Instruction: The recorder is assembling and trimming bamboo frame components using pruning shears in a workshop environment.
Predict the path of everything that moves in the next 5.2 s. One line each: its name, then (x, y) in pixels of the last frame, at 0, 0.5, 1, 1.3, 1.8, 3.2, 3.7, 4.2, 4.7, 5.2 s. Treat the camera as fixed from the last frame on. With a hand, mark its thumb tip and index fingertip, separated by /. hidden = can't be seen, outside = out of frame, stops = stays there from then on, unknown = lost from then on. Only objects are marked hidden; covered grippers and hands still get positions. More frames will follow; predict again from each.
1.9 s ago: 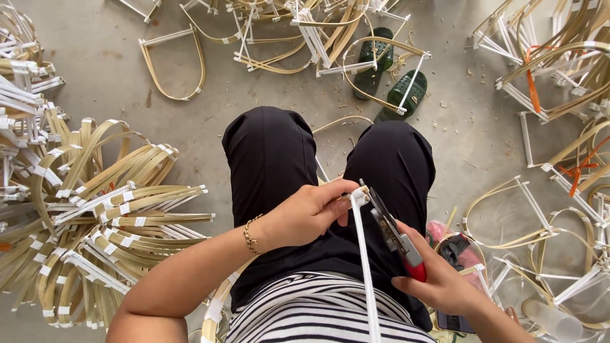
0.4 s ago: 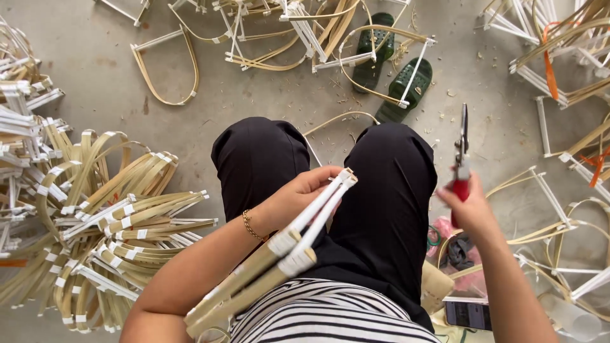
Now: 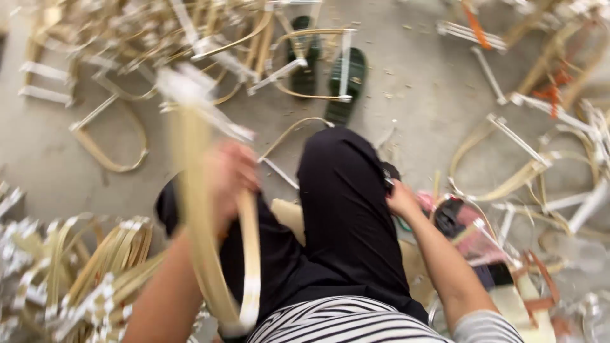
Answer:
red-handled pruning shears: (391, 183) (402, 174) (402, 174) (402, 174) (402, 174) (402, 174) (402, 174) (402, 174) (402, 174) (397, 182)
U-shaped bamboo frame with white crossbar: (496, 160) (496, 160) (396, 151) (353, 165) (329, 203) (295, 285) (293, 292) (296, 300) (291, 264) (311, 250)
left hand: (231, 142)/(243, 151) (242, 133)/(247, 133) (316, 125)/(326, 129) (277, 127)/(299, 147) (258, 155)/(264, 132) (330, 266)/(342, 232) (346, 313)/(344, 302) (363, 326)/(349, 314) (324, 230)/(330, 204) (291, 175)/(305, 175)
right hand: (386, 192)/(392, 180) (437, 188)/(446, 185) (379, 198)/(379, 189) (335, 249)/(324, 242) (363, 254)/(362, 222) (446, 245)/(393, 225) (375, 257)/(389, 279) (377, 307)/(404, 324) (399, 162)/(399, 148) (396, 190)/(401, 185)

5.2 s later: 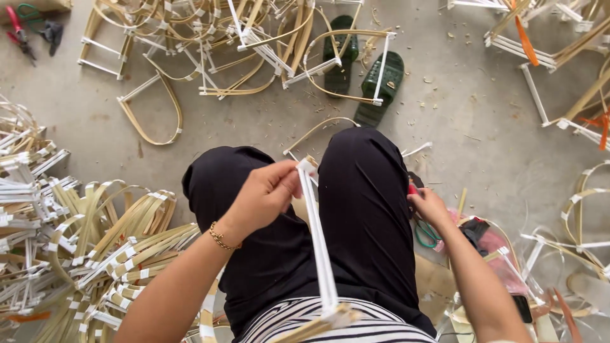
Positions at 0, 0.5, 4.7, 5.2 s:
red-handled pruning shears: (413, 189) (386, 242) (404, 193) (404, 193)
U-shaped bamboo frame with white crossbar: (310, 252) (300, 287) hidden hidden
U-shaped bamboo frame with white crossbar: hidden hidden (538, 167) outside
left hand: (297, 175)/(311, 176) (312, 217)/(331, 211) unknown
right hand: (410, 197)/(417, 193) (395, 290)/(376, 217) (568, 228)/(536, 225) outside

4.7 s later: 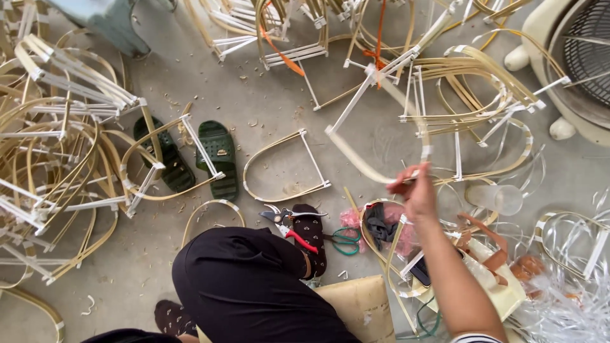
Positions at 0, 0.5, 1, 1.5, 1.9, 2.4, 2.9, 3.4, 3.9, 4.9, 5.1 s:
U-shaped bamboo frame with white crossbar: (379, 129) (544, 105) (444, 122) (230, 189) outside outside outside (76, 342) (207, 250) (224, 284) (101, 309)
dark work glove with red cuff: (381, 224) (381, 224) (381, 224) (381, 224) (381, 224) (381, 224) (381, 224) (391, 222) (371, 218) (221, 302) outside
bunch of nested bamboo frames: (467, 91) (467, 91) (379, 111) (369, 141) stops
right hand: (432, 164)/(412, 175) (582, 120)/(545, 118) (485, 158)/(459, 164) (284, 284)/(276, 271) outside outside (350, 200)/(351, 188) (385, 219)/(403, 210) (373, 214)/(373, 204) (221, 297)/(219, 269) outside/(211, 305)

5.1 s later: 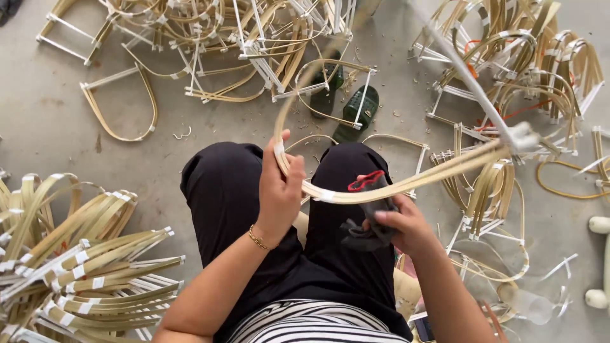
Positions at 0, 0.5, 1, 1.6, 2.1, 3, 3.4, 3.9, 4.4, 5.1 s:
U-shaped bamboo frame with white crossbar: (391, 114) (437, 189) (416, 173) (417, 176) (406, 184) (365, 235) (338, 188) (379, 156) (363, 217) (350, 189)
dark work glove with red cuff: (370, 212) (370, 194) (422, 129) (360, 191) (367, 173) (360, 185) (429, 239) hidden hidden hidden
left hand: (305, 166)/(295, 143) (341, 213)/(355, 195) (338, 216)/(354, 193) (342, 217)/(358, 196) (337, 205)/(350, 196) (336, 204)/(347, 191) (317, 186)/(318, 174) (312, 194)/(309, 186) (324, 161)/(325, 131) (300, 130)/(309, 121)
right hand: (377, 211)/(365, 181) (375, 181)/(372, 174) (406, 129)/(435, 101) (371, 164)/(394, 140) (361, 173)/(365, 166) (360, 181)/(364, 157) (424, 236)/(428, 227) (426, 206)/(416, 184) (411, 227)/(395, 208) (430, 217)/(430, 191)

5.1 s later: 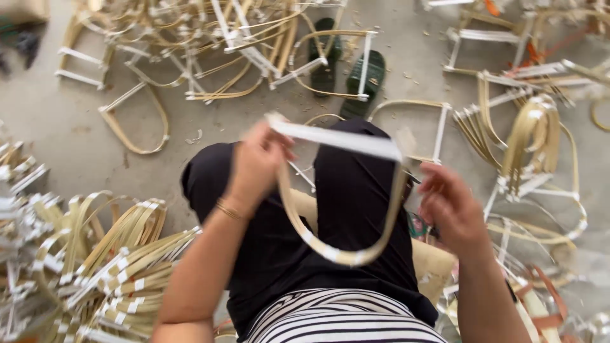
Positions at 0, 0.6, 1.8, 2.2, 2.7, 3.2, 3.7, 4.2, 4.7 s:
U-shaped bamboo frame with white crossbar: (410, 130) (410, 130) (363, 162) (346, 175) (342, 216) (346, 206) (392, 236) (326, 187) hidden
left hand: (275, 135)/(283, 124) (263, 125)/(261, 121) (276, 164)/(271, 149) (274, 169)/(275, 160) (282, 167)/(294, 162) (271, 161)/(282, 158) (349, 305)/(321, 265) (269, 139)/(277, 136) (260, 141)/(257, 131)
right hand: (433, 203)/(432, 173) (396, 175)/(402, 175) (386, 245)/(391, 227) (367, 273)/(377, 260) (359, 310)/(358, 292) (369, 276)/(366, 257) (385, 228)/(379, 201) (417, 205)/(413, 179) (497, 185)/(525, 180)

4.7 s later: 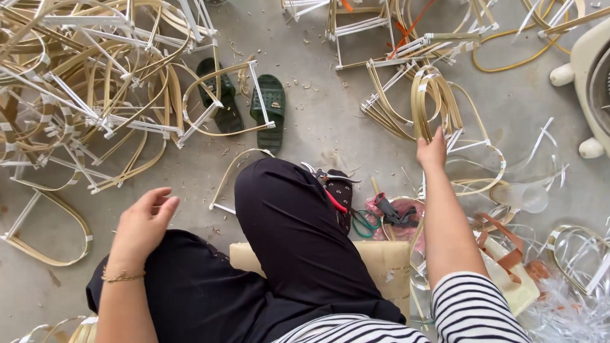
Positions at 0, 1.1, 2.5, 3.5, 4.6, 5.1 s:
red-handled pruning shears: (329, 191) hidden hidden hidden (344, 206) (315, 247)
U-shaped bamboo frame with white crossbar: (429, 107) (311, 217) (258, 253) (232, 240) (262, 320) (255, 342)
left hand: (171, 198)/(167, 187) (200, 244)/(182, 222) (190, 228)/(197, 212) (124, 230)/(117, 214) (250, 246)/(257, 227) (236, 276)/(241, 256)
right hand: (419, 137)/(439, 124) (326, 211)/(328, 166) (314, 284)/(300, 228) (360, 207)/(348, 181) (347, 240)/(334, 224) (327, 277)/(317, 263)

